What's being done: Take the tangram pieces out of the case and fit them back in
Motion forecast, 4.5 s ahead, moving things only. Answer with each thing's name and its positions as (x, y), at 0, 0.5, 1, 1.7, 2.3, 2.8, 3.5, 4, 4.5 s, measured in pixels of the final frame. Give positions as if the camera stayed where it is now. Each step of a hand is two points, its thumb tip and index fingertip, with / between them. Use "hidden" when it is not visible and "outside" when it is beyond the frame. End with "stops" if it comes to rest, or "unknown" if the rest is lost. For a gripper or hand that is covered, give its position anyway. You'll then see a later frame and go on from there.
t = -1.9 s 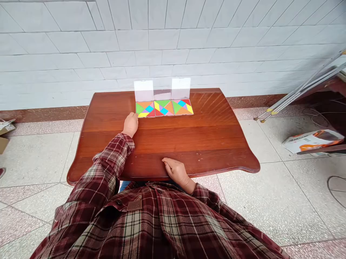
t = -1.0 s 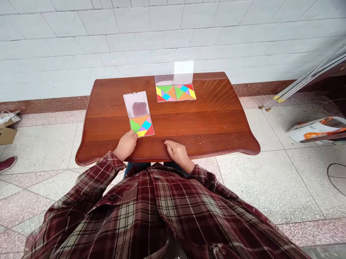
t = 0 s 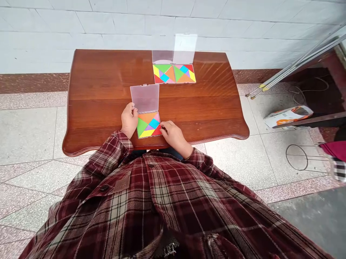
blue square tangram piece: (154, 124) (152, 124) (153, 123) (174, 114) stops
yellow parallelogram tangram piece: (147, 133) (147, 133) (147, 133) (147, 133) (145, 134) (145, 132) (143, 129) (178, 113) (179, 113)
small purple triangle piece: (149, 128) (149, 128) (149, 128) (149, 128) (142, 132) (141, 132) (144, 126) (178, 110) (178, 109)
right hand: (161, 129)/(158, 126) (153, 129)/(156, 121) (152, 126)/(153, 122) (162, 124)/(160, 117) (149, 135)/(149, 131) (143, 135)/(146, 127) (142, 131)/(146, 129) (176, 113)/(180, 110) (159, 131)/(153, 126)

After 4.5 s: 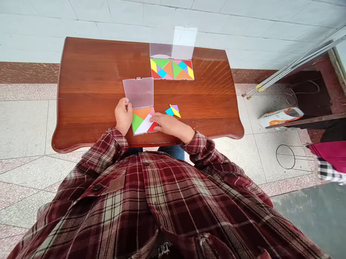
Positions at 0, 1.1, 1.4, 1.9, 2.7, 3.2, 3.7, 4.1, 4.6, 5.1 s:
small pink triangle piece: (152, 112) (153, 111) (155, 108) (178, 106) stops
large orange triangle piece: (143, 112) (143, 112) (143, 112) (143, 112) (141, 113) (144, 106) (178, 102) stops
right hand: (155, 128)/(149, 124) (154, 112)/(155, 111) (157, 109)/(157, 109) (178, 106)/(177, 106) (146, 117)/(145, 114) (143, 109)/(142, 109) (182, 101)/(181, 98) (183, 104)/(182, 100) (140, 124)/(141, 116) (139, 123)/(143, 121)

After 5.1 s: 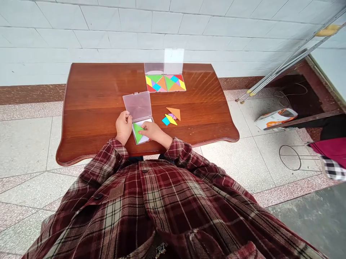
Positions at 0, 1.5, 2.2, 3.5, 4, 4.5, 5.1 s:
large orange triangle piece: (175, 113) (175, 113) (175, 112) (156, 119) (147, 126) (142, 123) (142, 123)
large green triangle piece: (138, 132) (189, 114) hidden (190, 114) stops
right hand: (139, 133)/(142, 131) (189, 113)/(190, 110) (172, 110)/(177, 108) (158, 113)/(160, 113) (151, 130)/(150, 126) (145, 128)/(145, 127) (145, 129)/(144, 126)

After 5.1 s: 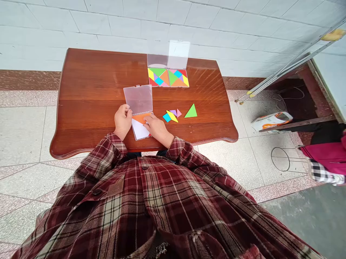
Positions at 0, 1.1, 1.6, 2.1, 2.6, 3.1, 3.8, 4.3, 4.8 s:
medium red triangle piece: hidden (154, 130) (152, 129) (152, 129) hidden hidden hidden hidden (171, 124)
right hand: (145, 124)/(144, 121) (154, 131)/(154, 125) (149, 133)/(152, 128) (149, 132)/(152, 127) (149, 131)/(151, 127) (148, 132)/(150, 127) (147, 132)/(148, 128) (147, 131)/(151, 129) (166, 120)/(171, 121)

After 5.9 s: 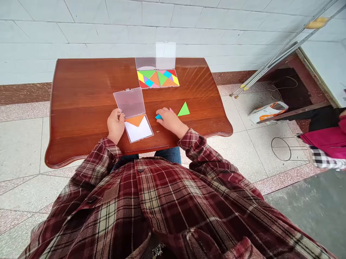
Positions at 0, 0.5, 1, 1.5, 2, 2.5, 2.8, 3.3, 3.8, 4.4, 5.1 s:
large green triangle piece: (184, 110) (184, 109) (181, 106) (146, 127) (142, 121) (142, 123) stops
medium red triangle piece: hidden (175, 123) (175, 123) (175, 123) (175, 123) (175, 123) (175, 123) (172, 117) (176, 120) (178, 118) (138, 131)
right hand: (159, 120)/(156, 115) (181, 112)/(189, 109) (183, 103)/(185, 105) (147, 124)/(145, 121) (140, 130)/(140, 125) (145, 131)/(146, 127) (145, 130)/(145, 127) (169, 118)/(169, 114) (174, 125)/(177, 119) (180, 121)/(180, 121) (141, 129)/(139, 130)

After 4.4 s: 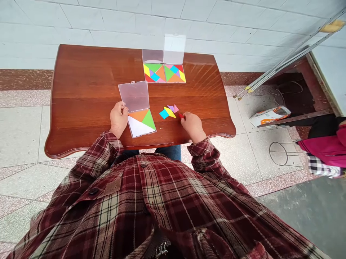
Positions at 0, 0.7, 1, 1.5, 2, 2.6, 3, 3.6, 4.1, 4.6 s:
yellow parallelogram tangram piece: (170, 112) (170, 112) (170, 112) (170, 112) (170, 112) (170, 112) (170, 112) (170, 109) (171, 109) (137, 119)
medium red triangle piece: (182, 116) (140, 125) (136, 129) (136, 133) stops
right hand: (183, 119)/(183, 119) (144, 124)/(141, 125) (139, 133)/(139, 132) (138, 133)/(137, 131) (155, 122)/(153, 121) (162, 119)/(164, 112) (162, 119)/(164, 113) (170, 116)/(171, 111) (171, 114)/(172, 109) (140, 119)/(141, 119)

